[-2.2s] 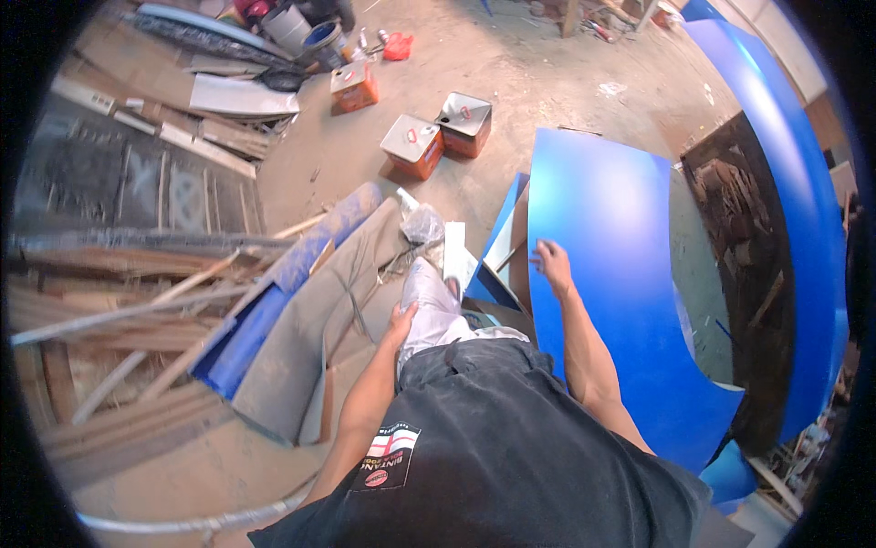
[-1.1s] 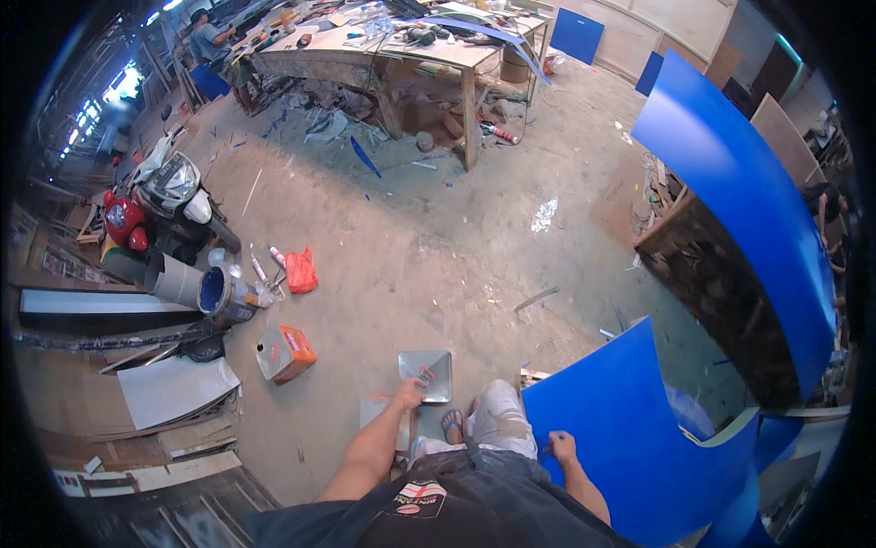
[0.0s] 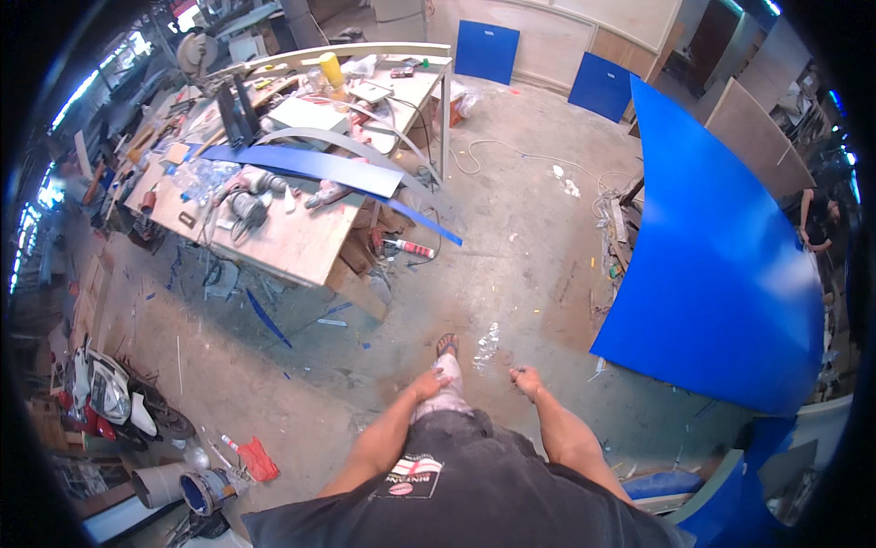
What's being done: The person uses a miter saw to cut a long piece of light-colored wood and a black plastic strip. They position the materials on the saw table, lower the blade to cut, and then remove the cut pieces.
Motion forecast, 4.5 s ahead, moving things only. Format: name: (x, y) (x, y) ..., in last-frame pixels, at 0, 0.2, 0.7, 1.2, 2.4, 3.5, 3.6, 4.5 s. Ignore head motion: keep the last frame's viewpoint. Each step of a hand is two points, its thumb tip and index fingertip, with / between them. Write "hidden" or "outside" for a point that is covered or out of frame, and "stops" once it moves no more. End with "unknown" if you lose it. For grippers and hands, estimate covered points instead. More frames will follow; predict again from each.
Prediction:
left hand: (454, 379)/(442, 369) (472, 351)/(463, 347) (520, 246)/(513, 259) (499, 175)/(487, 182) (470, 105)/(464, 115) (446, 73)/(445, 80) (436, 68)/(434, 74) (371, 74)/(373, 78)
right hand: (508, 370)/(511, 373) (513, 357)/(517, 361) (543, 263)/(547, 265) (547, 193)/(547, 196) (520, 96)/(523, 100) (476, 56)/(479, 59) (471, 55)/(470, 58) (353, 55)/(357, 56)

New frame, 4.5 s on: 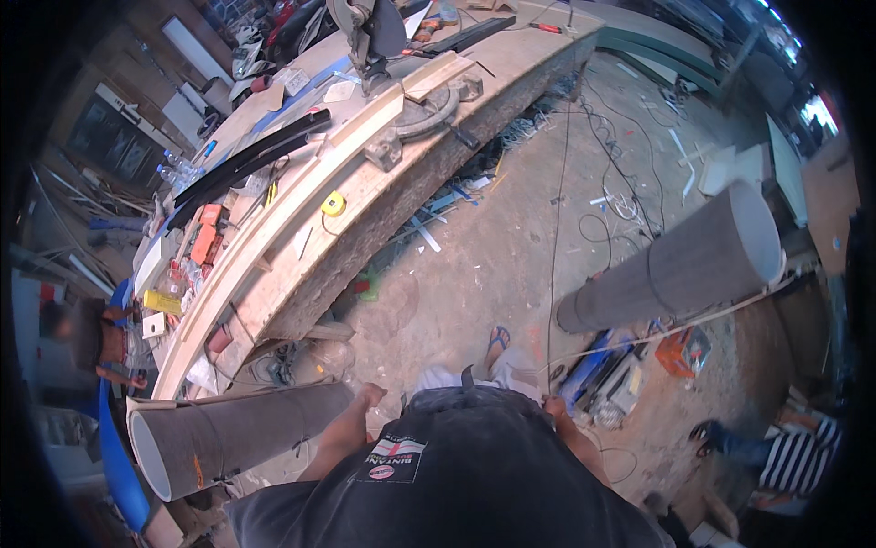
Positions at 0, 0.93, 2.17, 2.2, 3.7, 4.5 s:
metal miter saw: (383, 71) (385, 96) stops
left hand: (385, 398)/(381, 397) (422, 145)/(425, 155) (428, 140)/(429, 156) stops
right hand: (543, 391)/(540, 398) (470, 135)/(448, 120) (467, 158)/(457, 169) (467, 158)/(457, 170) (464, 149)/(460, 164) (463, 140)/(462, 159)

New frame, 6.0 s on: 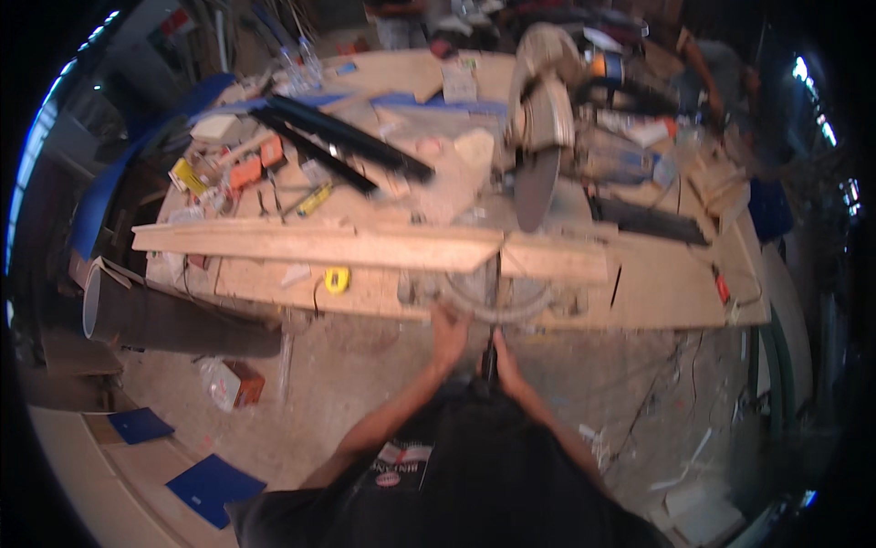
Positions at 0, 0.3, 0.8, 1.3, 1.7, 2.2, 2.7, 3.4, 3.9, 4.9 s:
metal miter saw: (517, 185) (513, 207) (512, 205) (510, 206) (508, 205) (516, 198) stops
left hand: (465, 307)/(446, 296) (514, 276)/(503, 263) (524, 266)/(510, 251) (518, 267)/(499, 254) (512, 271)/(493, 260) (443, 232)/(419, 216) (450, 238)/(430, 221) (450, 239)/(431, 221) (472, 262)/(436, 222) (492, 257)/(483, 220)
right hand: (498, 331)/(484, 347) (497, 330)/(484, 346) (495, 332)/(481, 347) (493, 333)/(476, 348) (491, 333)/(474, 345) (548, 238)/(554, 231) (502, 236)/(502, 233) (498, 236)/(498, 233) (550, 223)/(550, 224) (519, 256)/(527, 233)

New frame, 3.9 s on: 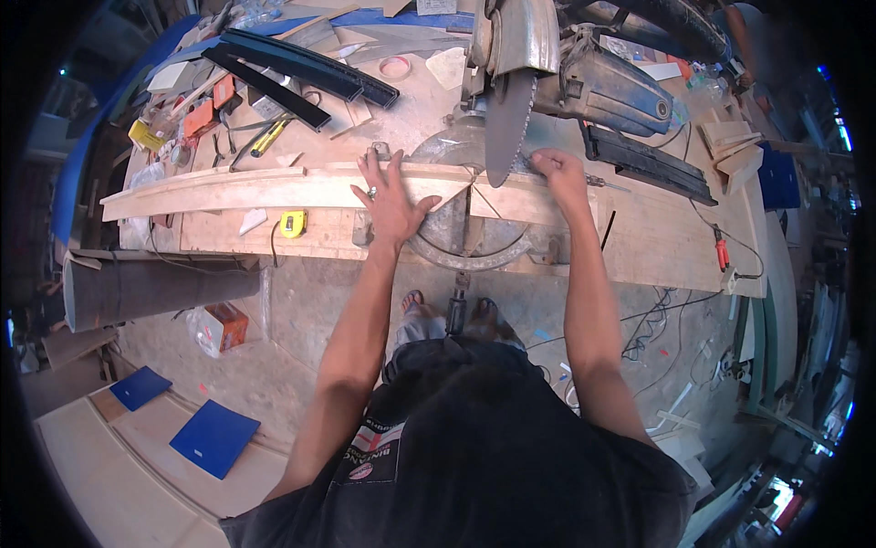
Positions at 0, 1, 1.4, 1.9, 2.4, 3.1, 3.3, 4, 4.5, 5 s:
left hand: (440, 199)/(398, 154) (463, 193)/(453, 151) (461, 203)/(447, 153) (463, 203)/(450, 154) (463, 202)/(451, 154) (462, 203)/(450, 155) (462, 202)/(450, 154) (462, 202)/(450, 154) (463, 202)/(446, 153) (456, 202)/(440, 153)
right hand: (534, 158)/(535, 157) (494, 194)/(506, 168) (485, 186)/(491, 169) (483, 182)/(491, 170) (483, 184)/(494, 178) (481, 180)/(489, 166) (486, 182)/(492, 166) (484, 203)/(490, 182) (479, 273)/(483, 267) (466, 275)/(478, 251)

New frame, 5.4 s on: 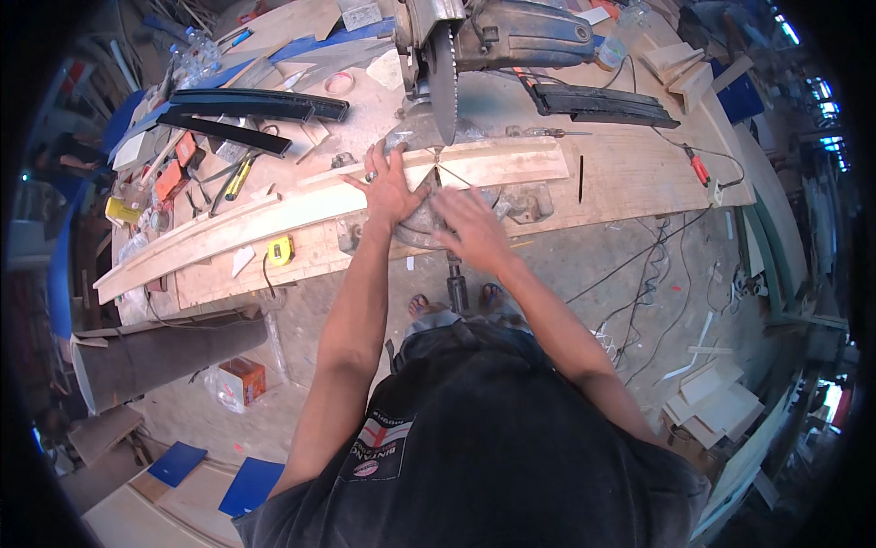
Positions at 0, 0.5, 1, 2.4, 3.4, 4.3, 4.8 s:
metal miter saw: (439, 118) (439, 118) (432, 124) (430, 131) (423, 134) (425, 142) (424, 146)
left hand: (428, 189)/(399, 147) (429, 190)/(399, 147) (424, 193)/(398, 145) (384, 173)/(363, 161) (373, 179)/(354, 164) (424, 184)/(356, 168) (427, 189)/(356, 170)
right hand: (437, 234)/(440, 198) (460, 215)/(467, 195) (460, 266)/(438, 278) (466, 256)/(458, 274) (501, 232)/(502, 252) stops

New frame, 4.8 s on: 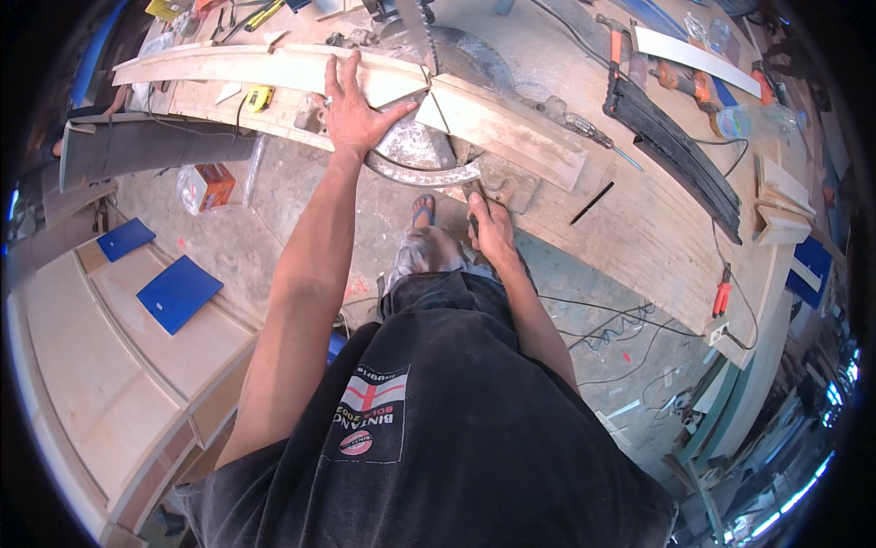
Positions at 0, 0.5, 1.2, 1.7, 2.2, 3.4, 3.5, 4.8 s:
metal miter saw: (427, 62) (431, 62) (433, 66) (433, 64) (432, 62) (424, 66) (424, 66) (421, 35)
right hand: (474, 192)/(469, 217) (476, 195)/(472, 217) (478, 196)/(473, 210) (481, 194)/(473, 210) (480, 195)/(472, 215) (477, 200)/(472, 221) (477, 199)/(472, 221) (471, 237)/(491, 227)

